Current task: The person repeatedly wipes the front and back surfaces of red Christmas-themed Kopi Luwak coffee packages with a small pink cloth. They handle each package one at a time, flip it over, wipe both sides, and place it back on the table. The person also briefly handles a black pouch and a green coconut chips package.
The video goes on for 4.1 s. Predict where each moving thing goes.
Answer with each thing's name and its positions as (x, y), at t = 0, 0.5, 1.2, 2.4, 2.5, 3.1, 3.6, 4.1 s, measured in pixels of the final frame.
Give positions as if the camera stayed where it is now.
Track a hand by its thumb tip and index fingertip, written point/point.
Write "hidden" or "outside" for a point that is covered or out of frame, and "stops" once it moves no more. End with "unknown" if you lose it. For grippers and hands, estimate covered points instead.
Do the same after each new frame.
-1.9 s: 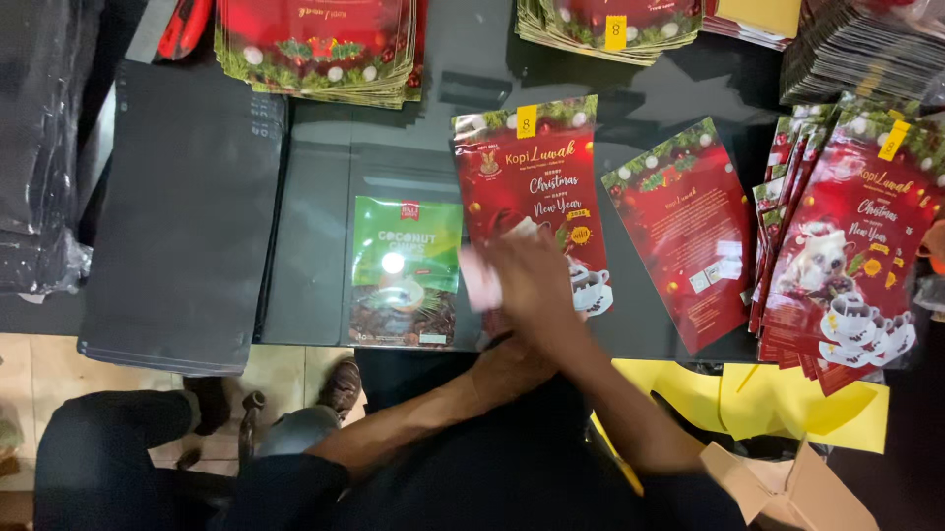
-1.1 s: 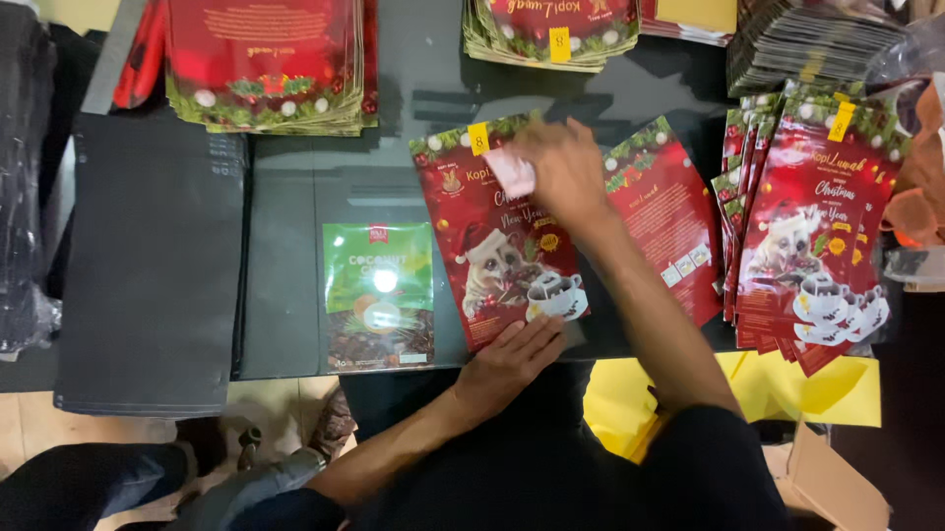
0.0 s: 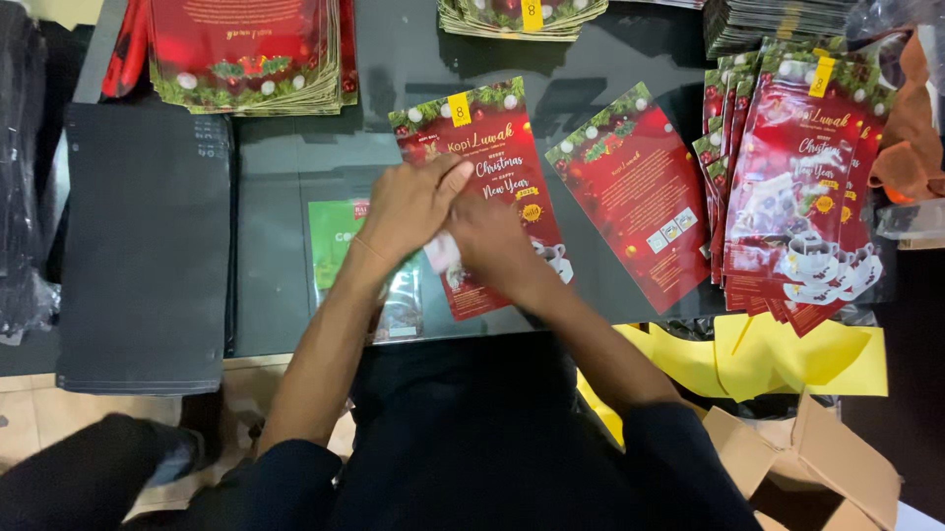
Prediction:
small pink cloth: (443, 254) (586, 303) (454, 159) (524, 135) (533, 158) (649, 232) (658, 232) (658, 232)
black pouch with red Kopi Luwak label: (481, 198) (504, 241) (492, 241) (461, 240) (461, 246) (444, 235) (482, 252) (478, 252)
red back label sticker with text and barcode: hidden hidden hidden hidden hidden (240, 43) (240, 43) (229, 17)
left hand: (473, 175)/(465, 165) (537, 279)/(541, 239) (535, 285)/(468, 204) (547, 268)/(523, 173) (550, 277)/(524, 179) (475, 325)/(492, 317) (543, 344)/(567, 328) (236, 111)/(288, 77)
right hand: (452, 230)/(450, 231) (583, 299)/(578, 280) (460, 140)/(460, 142) (558, 130)/(513, 115) (555, 170)/(531, 150) (623, 248)/(662, 201) (550, 250)/(514, 231) (512, 281)/(501, 245)

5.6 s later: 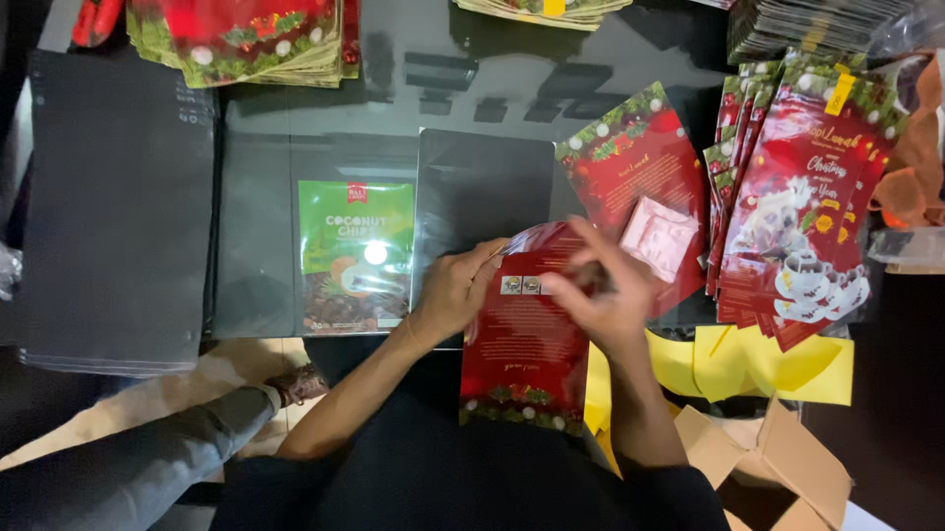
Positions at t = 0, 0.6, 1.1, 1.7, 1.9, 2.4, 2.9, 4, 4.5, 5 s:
black pouch with red Kopi Luwak label: (483, 199) (483, 199) (483, 199) (483, 199) (483, 199) hidden hidden hidden (520, 253) (506, 263)
red back label sticker with text and barcode: (529, 327) (535, 337) (592, 382) (515, 323) (503, 287) (493, 240) (486, 230) (488, 235) (519, 254) (516, 268)
yellow backing sheet: hidden hidden (647, 350) hidden hidden hidden hidden hidden hidden (613, 323)
left hand: (499, 258)/(515, 240) (514, 272)/(509, 273) (569, 356)/(578, 337) (428, 230)/(431, 223) (437, 210)/(439, 208) (428, 153)/(424, 172) (426, 136)/(426, 158) (436, 151)/(418, 169) (438, 294)/(437, 290) (424, 331)/(462, 199)
right hand: (537, 277)/(570, 227) (521, 249)/(529, 244) (627, 338)/(621, 308) (621, 241)/(603, 226) (583, 213)/(587, 205) (553, 175)/(560, 152) (552, 170)/(551, 152) (543, 171)/(539, 158) (470, 182)/(497, 167) (736, 229)/(628, 264)

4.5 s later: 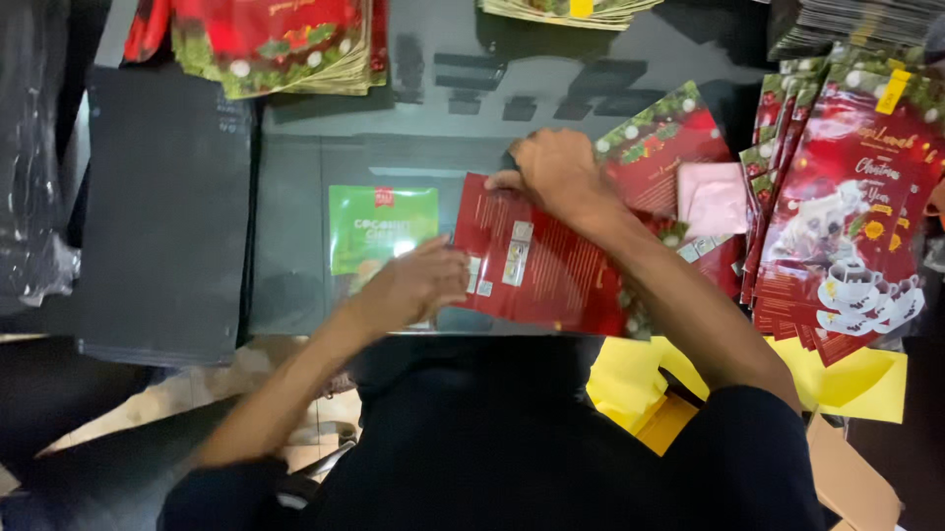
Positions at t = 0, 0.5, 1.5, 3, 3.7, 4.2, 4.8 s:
small pink cloth: (713, 198) (713, 198) (713, 198) (578, 261) (561, 181) (518, 267) (489, 268)
black pouch with red Kopi Luwak label: (543, 258) (529, 268) (515, 259) (562, 201) (553, 195) (548, 199) (542, 194)
red back label sticker with text and barcode: (543, 258) (538, 273) (501, 254) (550, 200) stops
yellow backing sheet: hidden (640, 332) (818, 334) stops
left hand: (461, 296)/(461, 292) (448, 332)/(486, 203) (532, 266)/(534, 216) (570, 340)/(585, 328) (559, 339)/(586, 321) (552, 342)/(572, 327) (545, 341)/(567, 329)
right hand: (495, 184)/(523, 170) (773, 237)/(656, 271) (518, 257)/(558, 198) (554, 247)/(562, 232) (558, 182)/(548, 170) (537, 256)/(522, 239) (500, 257)/(493, 244)

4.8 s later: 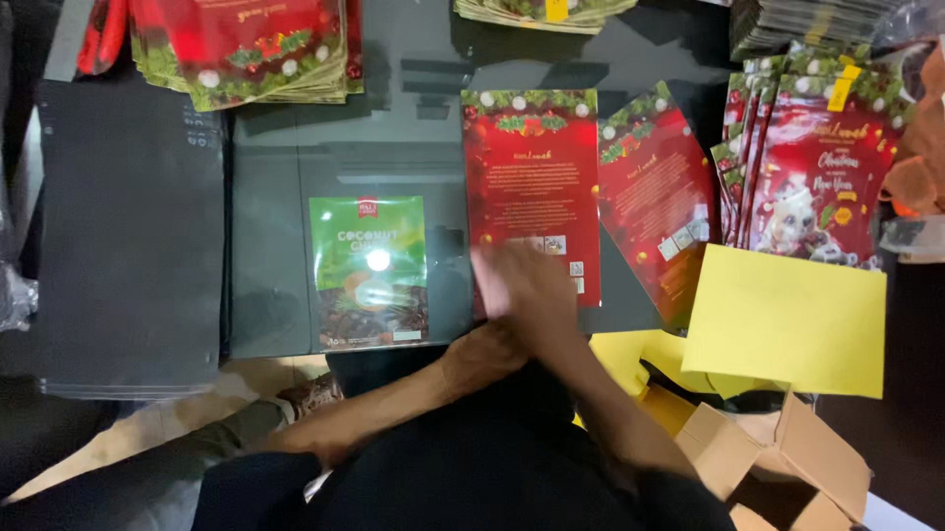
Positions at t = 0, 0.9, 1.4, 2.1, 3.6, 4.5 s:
small pink cloth: (490, 280) (510, 250) (634, 348) (604, 147) (605, 304) (625, 307)
black pouch with red Kopi Luwak label: (533, 202) (553, 215) (543, 203) (555, 200) (493, 246) (489, 266)
red back label sticker with text and barcode: (533, 202) (532, 206) (528, 199) (538, 193) (471, 244) (474, 262)
left hand: (538, 345)/(558, 332) (487, 200)/(503, 168) (572, 271)/(571, 251) (600, 292)/(608, 236) (556, 278)/(542, 190) (541, 346)/(566, 266)
right hand: (489, 265)/(482, 252) (506, 242)/(501, 241) (625, 341)/(598, 329) (631, 176)/(589, 129) (602, 322)/(579, 281) (632, 302)/(606, 284)

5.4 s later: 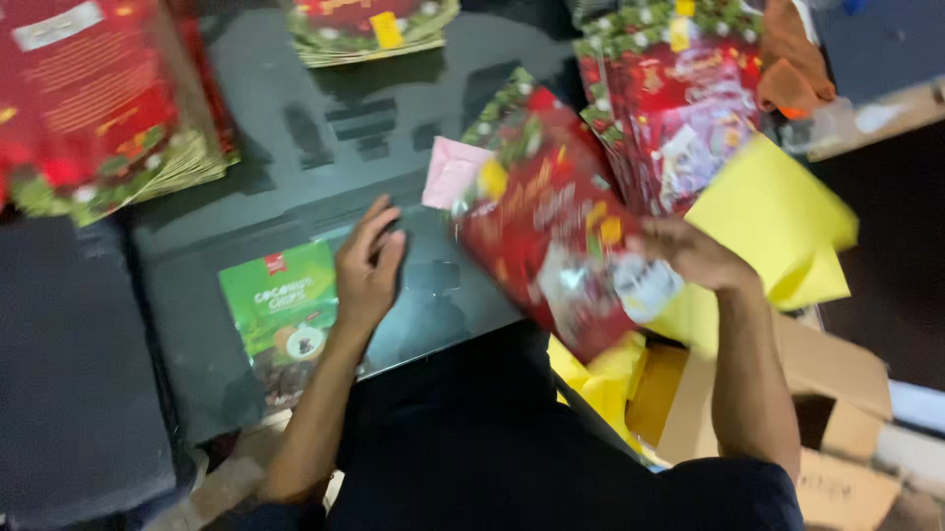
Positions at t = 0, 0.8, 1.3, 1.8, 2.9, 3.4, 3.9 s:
small pink cloth: (456, 176) (456, 176) (438, 185) (484, 185) (564, 166) stops
black pouch with red Kopi Luwak label: (561, 229) (660, 137) (657, 120) stops
plain black pouch: hidden (40, 365) (30, 375) (194, 360) (379, 281) (383, 250) (383, 250)
red Kopi Luwak front label sticker: hidden hidden outside outside (312, 55) (450, 345) (451, 342)
left hand: (399, 234)/(398, 211) (348, 264)/(346, 247) (133, 337)/(87, 333) (240, 297)/(242, 321) (374, 286)/(364, 235) (439, 293)/(450, 269) (438, 287)/(436, 282)
right hand: (629, 244)/(612, 249) (668, 112)/(688, 93) (420, 178)/(424, 137) (472, 215)/(465, 175) (396, 102)/(382, 124) (429, 291)/(428, 244) (447, 273)/(455, 258)

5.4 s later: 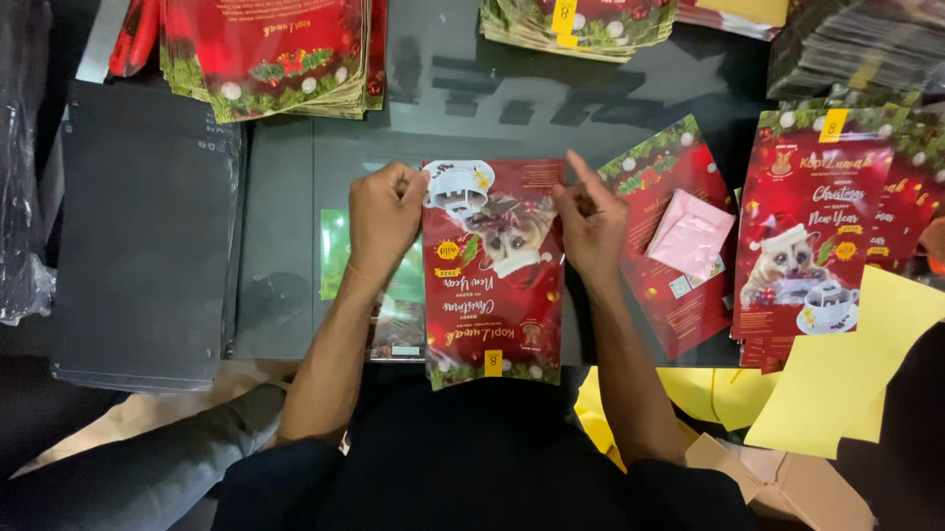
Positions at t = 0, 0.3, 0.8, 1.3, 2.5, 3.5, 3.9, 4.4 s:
red Kopi Luwak front label sticker: (493, 273) (491, 265) (491, 263) (492, 261) (570, 297) (564, 302) (557, 307) (532, 330)
yellow backing sheet: hidden hidden hidden hidden (544, 220) (547, 225) (533, 229) (582, 348)
left hand: (424, 176)/(422, 195) (423, 173)/(423, 194) (420, 175)/(425, 193) (420, 172)/(425, 192) (460, 348)/(466, 331) (478, 354)/(482, 243) (472, 361)/(473, 250) (521, 319)/(498, 246)
right hand: (556, 191)/(568, 158) (551, 184)/(546, 169) (553, 185)/(547, 172) (553, 186)/(547, 171) (465, 298)/(492, 219) (587, 346)/(632, 303) (625, 294)/(703, 258) (571, 321)/(577, 305)

